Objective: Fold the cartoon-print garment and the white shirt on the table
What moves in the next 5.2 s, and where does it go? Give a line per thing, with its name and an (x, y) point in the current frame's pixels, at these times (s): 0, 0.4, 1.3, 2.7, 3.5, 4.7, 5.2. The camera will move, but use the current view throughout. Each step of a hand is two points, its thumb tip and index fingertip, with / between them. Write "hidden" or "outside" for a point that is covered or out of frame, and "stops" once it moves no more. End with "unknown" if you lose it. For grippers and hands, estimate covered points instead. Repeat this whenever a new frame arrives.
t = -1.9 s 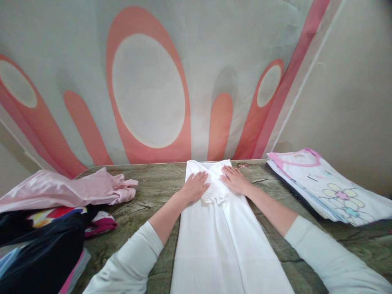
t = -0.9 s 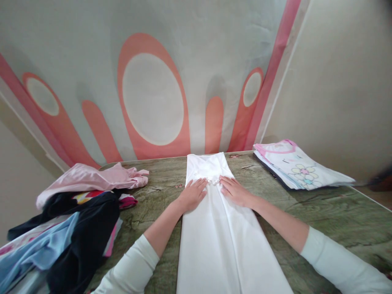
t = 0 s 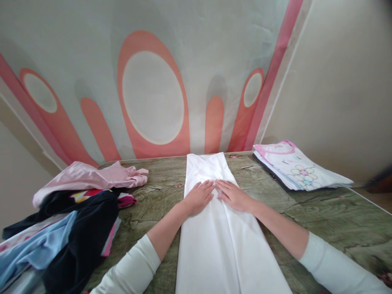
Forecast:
left hand: (212, 195)/(217, 186) (207, 193)/(206, 181) (213, 228)/(215, 209) (200, 293)/(213, 263) outside outside (194, 284)/(208, 262)
right hand: (220, 196)/(215, 184) (224, 193)/(224, 180) (233, 222)/(226, 201) (244, 243)/(233, 219) outside outside (240, 238)/(229, 211)

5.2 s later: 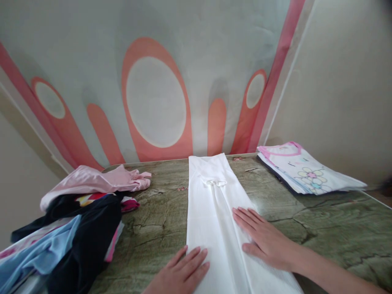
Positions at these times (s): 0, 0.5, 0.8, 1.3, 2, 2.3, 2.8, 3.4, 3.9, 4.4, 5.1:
left hand: (198, 292)/(213, 269) (200, 276)/(214, 245) (207, 197)/(204, 185) (208, 188)/(204, 178) (214, 180)/(212, 173) (206, 167)/(205, 163) (204, 166)/(200, 159) (216, 170)/(217, 166) (220, 178)/(213, 165) stops
right hand: (246, 245)/(234, 216) (252, 250)/(238, 219) (224, 189)/(222, 176) (219, 183)/(217, 174) (216, 166)/(218, 160) (216, 164)/(218, 158) (216, 165)/(219, 158) (225, 159)/(223, 155) (221, 164)/(219, 160) (217, 167)/(215, 162) (218, 168)/(214, 163)

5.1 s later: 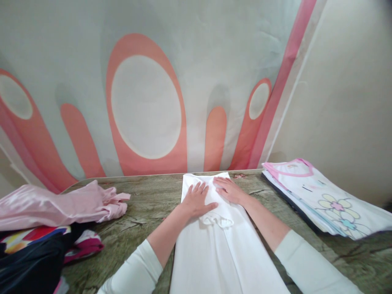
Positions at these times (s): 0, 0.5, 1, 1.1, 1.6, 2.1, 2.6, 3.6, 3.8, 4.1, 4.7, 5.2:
white shirt: (216, 243) (216, 243) (217, 242) (217, 242) (218, 245) (217, 244) (222, 250) stops
left hand: (217, 204)/(209, 187) (218, 205)/(209, 188) (197, 189)/(193, 179) (197, 190)/(193, 179) (193, 187)/(191, 179) (193, 187)/(193, 178) (217, 207)/(216, 192) (203, 237)/(201, 215) (196, 242)/(195, 219) (197, 267)/(197, 238) outside/(220, 278) outside
right hand: (217, 190)/(212, 182) (221, 183)/(222, 176) (224, 180)/(224, 175) (224, 180)/(224, 176) (221, 184)/(222, 176) (223, 183)/(222, 176) (223, 184)/(220, 179) (226, 222)/(219, 206) (229, 249)/(220, 221) (231, 260)/(220, 229) outside/(214, 275) (228, 293)/(210, 263)

